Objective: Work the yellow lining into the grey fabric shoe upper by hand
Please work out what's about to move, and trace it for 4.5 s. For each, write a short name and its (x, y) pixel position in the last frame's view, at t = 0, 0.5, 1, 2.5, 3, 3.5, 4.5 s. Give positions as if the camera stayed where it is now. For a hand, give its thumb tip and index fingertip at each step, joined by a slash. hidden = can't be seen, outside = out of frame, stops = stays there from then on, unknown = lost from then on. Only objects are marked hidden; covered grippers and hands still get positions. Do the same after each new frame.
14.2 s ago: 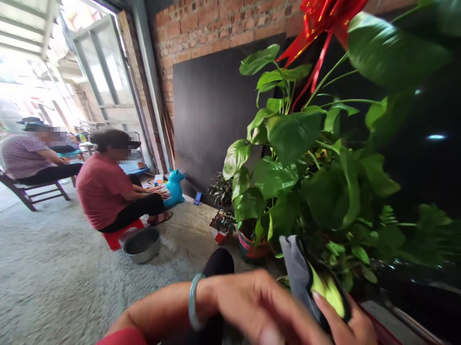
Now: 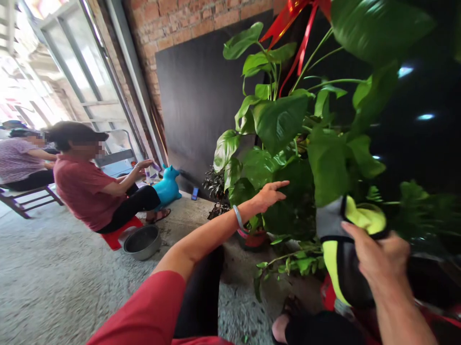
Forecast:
grey and yellow fabric piece: (349, 244) (332, 233) (308, 217) (267, 189) (264, 214) (281, 196) (258, 205)
left hand: (287, 199)/(293, 184) (290, 200)/(296, 185) (261, 193)/(265, 181) (249, 195)/(244, 191) (240, 191)/(239, 191) (241, 195)/(239, 192) (237, 196)/(239, 198)

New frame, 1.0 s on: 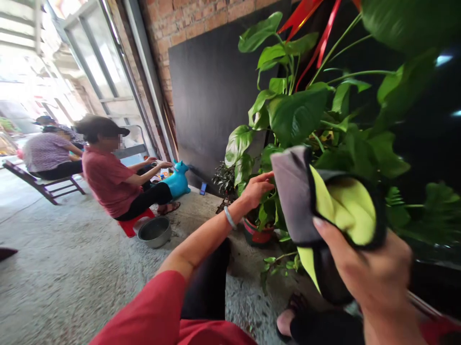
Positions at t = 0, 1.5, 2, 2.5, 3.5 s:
grey and yellow fabric piece: (324, 213) (280, 185) (276, 210) (293, 193) (269, 200)
left hand: (273, 188)/(278, 177) (260, 191)/(255, 187) (251, 186)/(250, 187) (251, 191)/(250, 187) (247, 191)/(249, 193)
right hand: (321, 219)/(330, 207) (279, 189)/(284, 182) (276, 205)/(278, 201) (287, 179)/(291, 176) (271, 202)/(272, 200)

